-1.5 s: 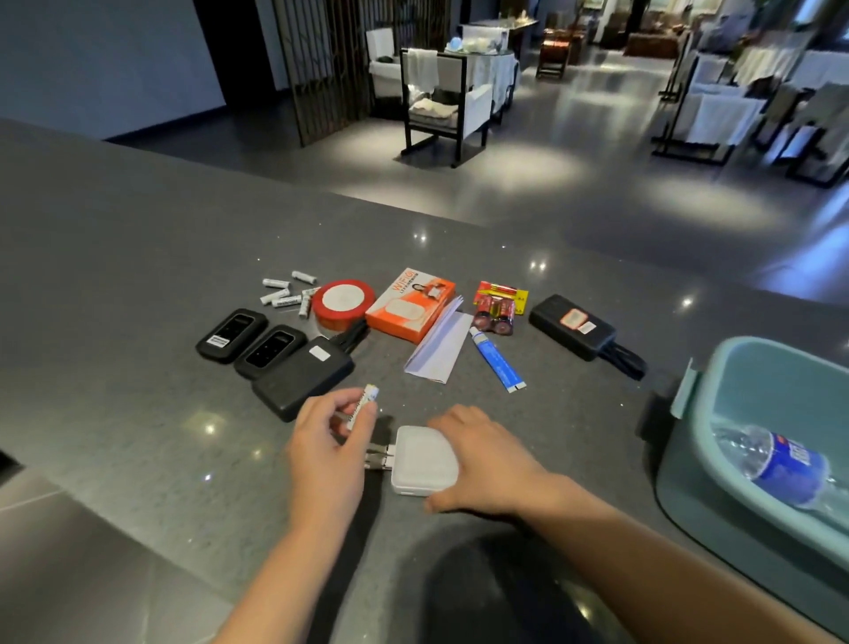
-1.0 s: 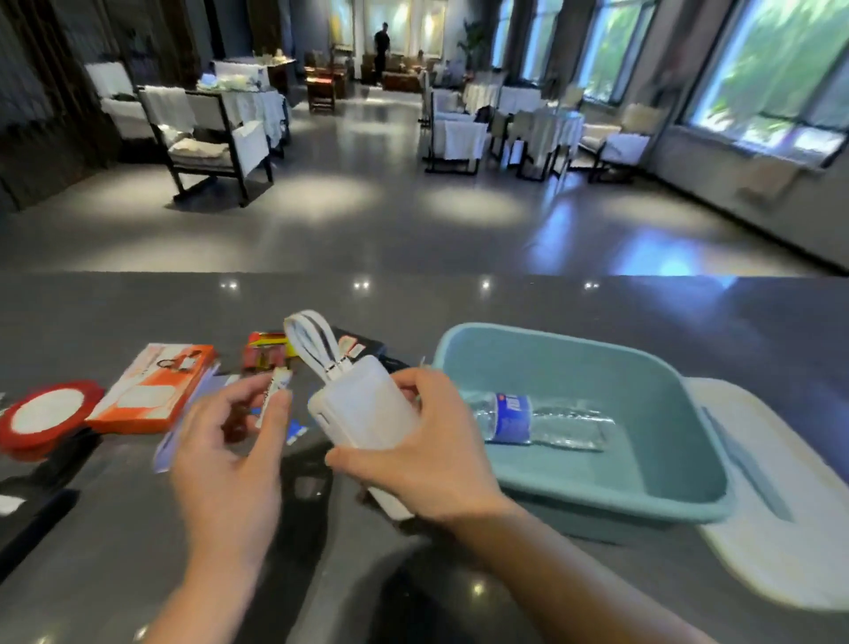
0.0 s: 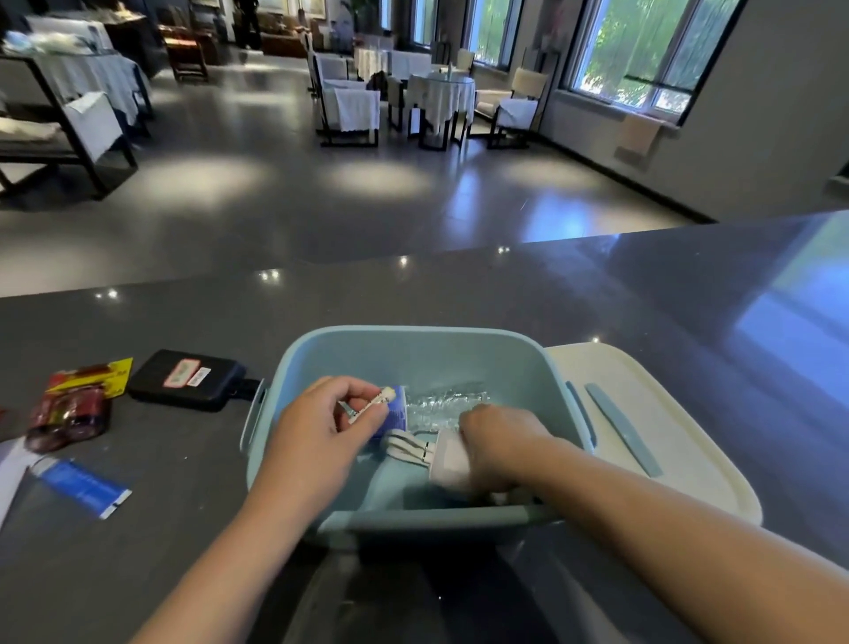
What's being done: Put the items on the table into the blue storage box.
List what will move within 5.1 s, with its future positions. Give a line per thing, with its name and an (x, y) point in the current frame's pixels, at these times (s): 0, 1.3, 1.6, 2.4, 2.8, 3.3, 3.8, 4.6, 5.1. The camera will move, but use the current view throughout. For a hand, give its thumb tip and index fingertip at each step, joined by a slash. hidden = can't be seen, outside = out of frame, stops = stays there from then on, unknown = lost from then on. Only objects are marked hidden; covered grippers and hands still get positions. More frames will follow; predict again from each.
blue tube with white cap: (80, 485) (80, 485) (80, 485) (82, 486) (37, 520) (2, 552) outside (251, 416) (375, 394)
black power bank with red-edged sticker: (187, 378) (187, 378) (187, 378) (187, 378) (183, 377) (154, 458) (151, 463) (449, 406) (486, 462)
left hand: (385, 404)/(383, 402) (388, 407)/(384, 408) (324, 434)/(328, 417) (107, 473)/(87, 444) (43, 535)/(30, 496) outside outside (262, 440)/(246, 392) (381, 412)/(381, 375)
right hand: (470, 482)/(471, 445) (515, 398)/(505, 393) (506, 403)/(506, 400) (115, 441)/(125, 381) (154, 399)/(199, 347) (135, 469)/(190, 403) (104, 521)/(144, 429) (416, 461)/(427, 367) (474, 498)/(468, 437)

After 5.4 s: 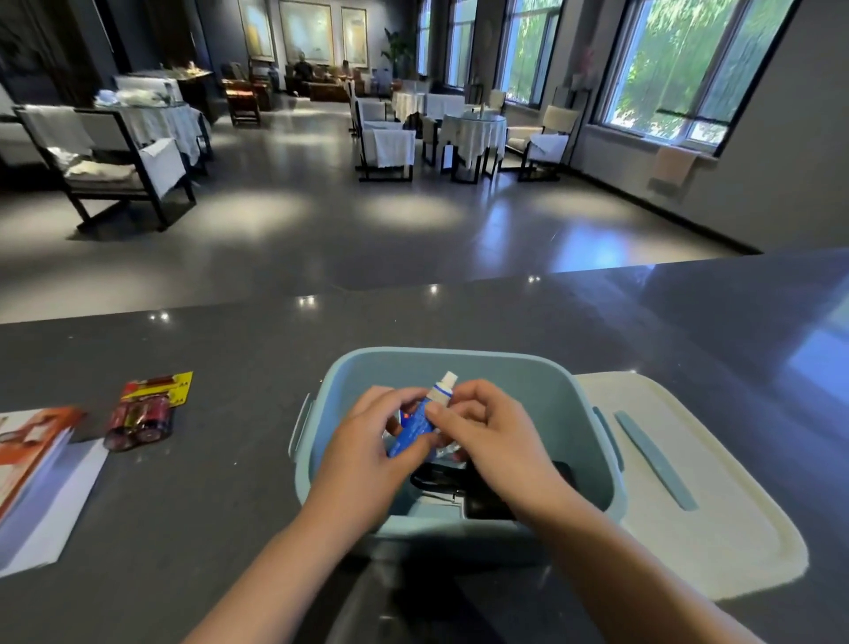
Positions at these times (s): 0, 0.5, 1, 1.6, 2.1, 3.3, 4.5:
blue tube with white cap: (418, 420) (534, 410) (506, 401) (492, 421) stops
folded white paper: (50, 505) (50, 505) (50, 505) (50, 505) (50, 505) (70, 490) (374, 422)
pack of large red batteries: (139, 422) (139, 422) (139, 422) (139, 422) (139, 422) (196, 487) (508, 454)
left hand: (438, 435)/(437, 395) (317, 478)/(329, 410) (300, 526)/(323, 448) (141, 582)/(136, 539) outside (42, 527)/(31, 504) (338, 446)/(328, 474)
right hand: (429, 412)/(436, 410) (523, 393)/(540, 397) (512, 398)/(507, 399) (317, 484)/(296, 461) (76, 519)/(88, 482) (105, 525)/(167, 464) (489, 468)/(504, 433)

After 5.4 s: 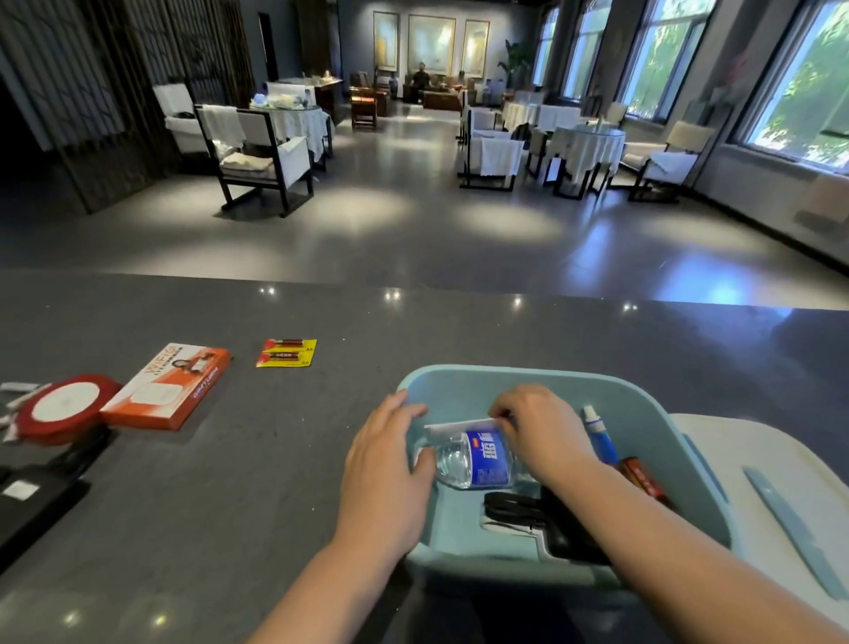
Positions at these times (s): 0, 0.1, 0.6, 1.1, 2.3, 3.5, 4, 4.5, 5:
yellow card of batteries: (287, 353) (287, 353) (287, 353) (278, 351) (476, 396) (461, 530) hidden hidden hidden
orange and white WiFi box: (167, 385) (167, 385) (167, 385) (169, 378) (344, 362) (487, 390) (488, 513) (483, 516) (477, 509)
left hand: (427, 445)/(428, 401) (426, 443)/(430, 405) (241, 426)/(237, 402) (186, 385)/(170, 358) (371, 396)/(318, 317) (511, 464)/(454, 343) (419, 424)/(419, 386) (412, 427)/(422, 397) (410, 458)/(420, 425)
right hand: (502, 414)/(491, 416) (498, 425)/(484, 421) (309, 411)/(290, 393) (255, 368)/(259, 343) (458, 413)/(481, 376) (516, 403)/(506, 384) (467, 464)/(455, 458) (457, 477)/(468, 467) (472, 476)/(473, 460)

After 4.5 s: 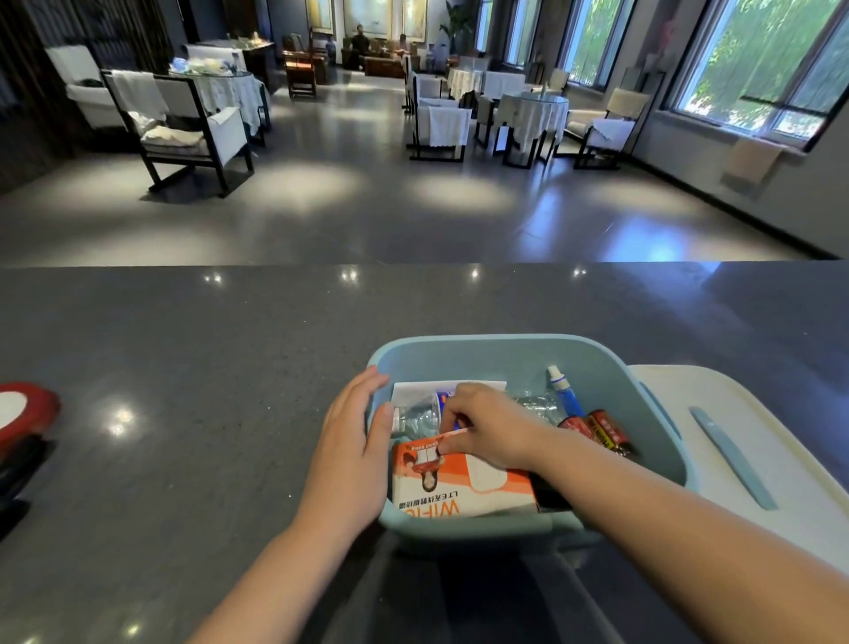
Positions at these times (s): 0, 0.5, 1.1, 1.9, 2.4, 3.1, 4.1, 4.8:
orange and white WiFi box: (462, 481) (456, 474) (493, 467) stops
black power bank with white sticker: outside outside outside outside outside (192, 414) (456, 467) (457, 480)
red tape roll with white centre: (16, 413) (16, 413) (16, 413) (16, 413) (1, 420) (342, 322) (580, 359) (546, 387)
left hand: (386, 402)/(394, 371) (387, 432)/(395, 399) (5, 587)/outside outside outside (235, 442)/(188, 348) (488, 512)/(497, 423) (501, 451)/(507, 421)
right hand: (434, 446)/(443, 435) (449, 444)/(449, 428) (113, 556)/(89, 540) outside outside/(3, 383) (277, 368)/(363, 276) (544, 391)/(592, 329) (524, 420)/(543, 363)

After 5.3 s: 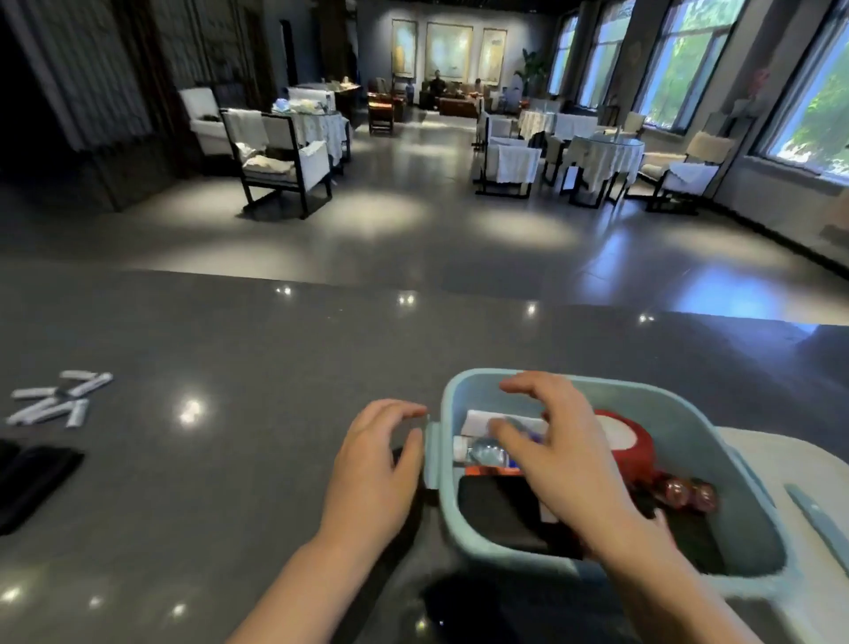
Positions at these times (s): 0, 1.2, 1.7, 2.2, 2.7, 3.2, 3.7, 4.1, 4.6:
black power bank with red-edged sticker: (677, 534) (677, 534) (677, 534) (677, 534) (677, 534) (677, 534) (677, 534) (677, 534) (660, 530)
orange and white WiFi box: (497, 471) (497, 471) (497, 471) (497, 471) (497, 471) (497, 471) (497, 471) (497, 471) (543, 480)
red tape roll with white centre: (616, 442) (616, 442) (616, 442) (616, 442) (616, 442) (616, 442) (616, 442) (616, 442) (599, 438)
black pocket router with white label: hidden outside outside (89, 396) (480, 414) (516, 433) (509, 436) (509, 436) (524, 439)
black pocket router: hidden (19, 493) (88, 474) (256, 397) (589, 452) (599, 405) (507, 419) (502, 414) (502, 411)
blue storage box: (610, 485) (610, 485) (610, 485) (610, 485) (610, 485) (610, 485) (610, 485) (610, 485) (561, 488)
left hand: (418, 432)/(430, 414) outside (0, 504)/outside (163, 424)/(136, 380) (497, 448)/(487, 393) (504, 454)/(522, 410) (458, 430)/(470, 404) (466, 437)/(469, 402) (443, 466)/(472, 418)
right hand: (492, 424)/(499, 389) outside (54, 497)/(86, 442) (214, 425)/(246, 367) (561, 483)/(590, 426) (581, 427)/(603, 379) (515, 442)/(497, 392) (529, 424)/(510, 383) (693, 505)/(705, 449)

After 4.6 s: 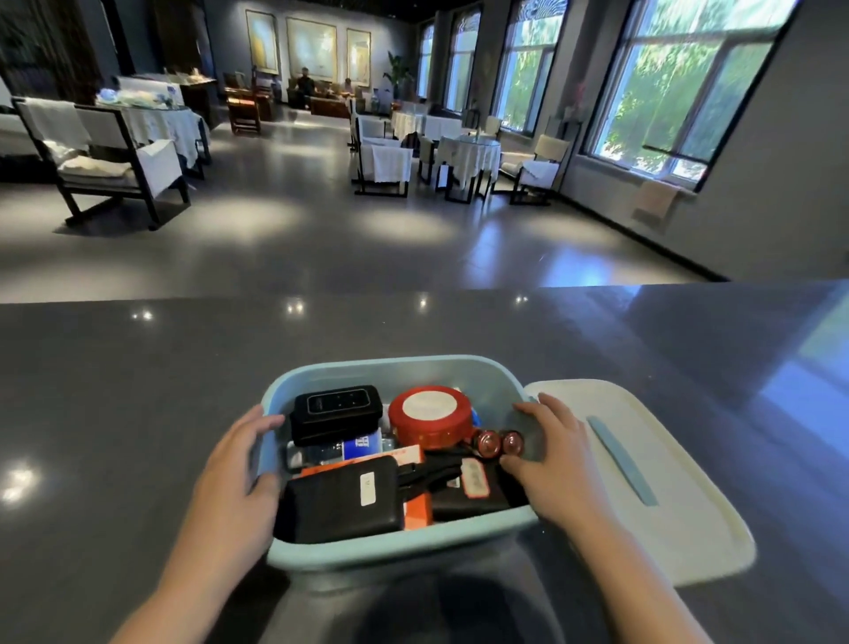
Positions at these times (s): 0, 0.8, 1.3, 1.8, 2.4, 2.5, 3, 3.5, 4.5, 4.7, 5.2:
black power bank with red-edged sticker: (471, 485) (250, 514) (101, 520) stops
pack of large red batteries: (497, 444) (293, 461) (172, 458) stops
orange and white WiFi box: (378, 465) (152, 510) outside stops
black power bank with white sticker: (342, 501) (72, 560) outside stops
red tape roll with white centre: (430, 413) (235, 433) (107, 427) stops
black pocket router with white label: (337, 429) (108, 456) outside stops
black pocket router: (337, 405) (132, 430) outside stops
blue storage box: (401, 467) (232, 485) (106, 488) (101, 482) (127, 476) stops
left hand: (263, 475)/(289, 418) outside outside outside outside outside outside outside outside outside outside
right hand: (505, 456)/(513, 403) (296, 472)/(311, 436) (142, 472)/(157, 452) (112, 455)/(133, 432) outside outside outside outside outside outside outside

